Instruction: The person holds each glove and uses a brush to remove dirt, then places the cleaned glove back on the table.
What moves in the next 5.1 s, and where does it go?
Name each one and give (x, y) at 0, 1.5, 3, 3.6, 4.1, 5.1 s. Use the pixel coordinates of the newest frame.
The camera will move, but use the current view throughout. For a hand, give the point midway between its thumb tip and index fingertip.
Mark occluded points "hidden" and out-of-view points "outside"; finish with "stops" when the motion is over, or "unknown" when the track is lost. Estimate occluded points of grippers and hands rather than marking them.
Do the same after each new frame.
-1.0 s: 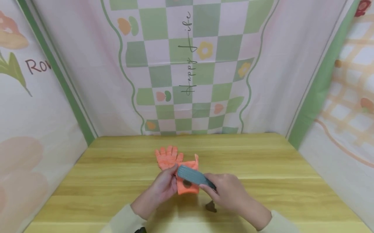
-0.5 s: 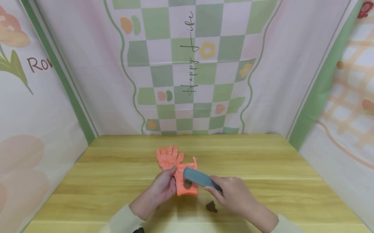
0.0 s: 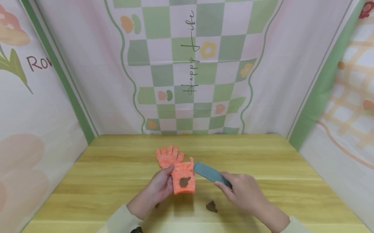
blue-gray cleaning brush: (213, 175) (211, 181) (204, 180) (215, 177) (205, 171) (207, 184)
brown dirt clump: (184, 182) (185, 181) (188, 185) (195, 179) (198, 177) (203, 174)
right hand: (224, 181) (223, 186) (215, 185) (227, 182) (218, 178) (218, 188)

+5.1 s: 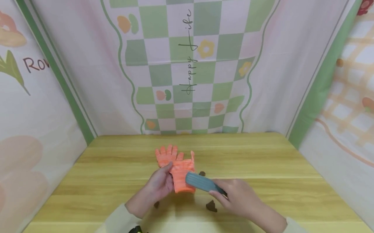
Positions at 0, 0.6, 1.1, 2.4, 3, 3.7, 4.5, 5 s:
orange knit glove: (183, 175) (182, 174) (185, 176) (180, 174) (184, 177) (189, 182) (191, 180) (190, 171)
blue-gray cleaning brush: (206, 184) (212, 172) (199, 182) (218, 170) (207, 163) (199, 159) (200, 158) (202, 157)
left hand: (184, 163) (184, 162) (186, 163) (182, 163) (189, 170) (197, 173) (200, 176) (200, 180)
right hand: (217, 188) (225, 180) (212, 189) (229, 178) (216, 174) (206, 172) (205, 169) (201, 172)

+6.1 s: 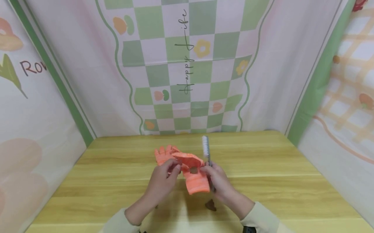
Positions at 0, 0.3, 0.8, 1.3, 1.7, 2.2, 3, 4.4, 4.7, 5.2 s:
orange knit glove: (193, 172) (193, 169) (189, 171) (188, 169) (185, 169) (184, 167) (188, 171) stops
blue-gray cleaning brush: (209, 160) (209, 159) (204, 163) (210, 162) (218, 155) (202, 162) (194, 175) (197, 171) (192, 172) (195, 176)
brown dirt clump: (193, 170) (195, 169) (190, 174) (186, 174) (183, 171) (183, 169) hidden (183, 173) stops
left hand: (190, 168) (195, 172) (197, 162) (191, 160) (186, 155) (185, 152) (192, 159) (187, 158) stops
right hand: (209, 168) (207, 166) (204, 171) (210, 171) (220, 167) (213, 173) (206, 182) (210, 182) (203, 180) (206, 182)

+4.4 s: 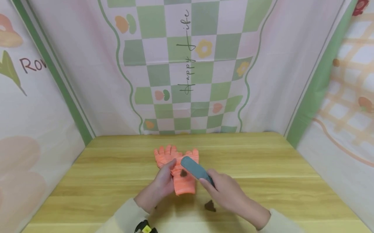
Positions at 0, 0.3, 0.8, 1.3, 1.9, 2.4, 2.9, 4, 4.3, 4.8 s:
blue-gray cleaning brush: (198, 171) (192, 172) (196, 176) (203, 177) (197, 170) (197, 175) (203, 177) (195, 176) (200, 178) (206, 177)
right hand: (210, 182) (203, 181) (207, 182) (214, 185) (211, 181) (208, 181) (215, 184) (207, 181) (211, 184) (218, 185)

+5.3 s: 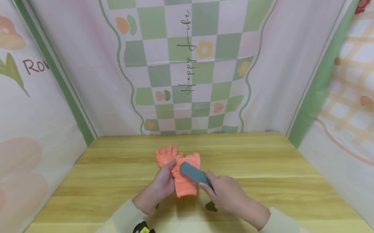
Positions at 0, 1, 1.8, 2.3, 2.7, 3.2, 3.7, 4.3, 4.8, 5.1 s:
blue-gray cleaning brush: (197, 175) (204, 181) (203, 183) (203, 175) (195, 180) (202, 185) (209, 182) (199, 180) (205, 184) (210, 182)
right hand: (211, 184) (217, 189) (216, 191) (217, 185) (209, 188) (214, 189) (221, 188) (214, 190) (218, 190) (222, 190)

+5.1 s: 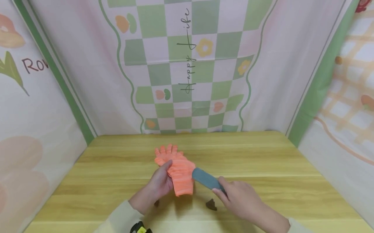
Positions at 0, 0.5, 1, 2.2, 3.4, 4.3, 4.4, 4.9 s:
orange knit glove: (182, 172) (179, 168) (183, 157) (204, 144) (202, 149) stops
blue-gray cleaning brush: (210, 181) (214, 185) (218, 192) (219, 195) (219, 195) (218, 196) (217, 196) (221, 186)
left hand: (184, 160) (182, 156) (190, 146) (211, 138) (209, 144) (196, 144) (193, 143) (190, 144)
right hand: (223, 189) (228, 192) (232, 200) (233, 204) (232, 203) (231, 203) (231, 203) (234, 194)

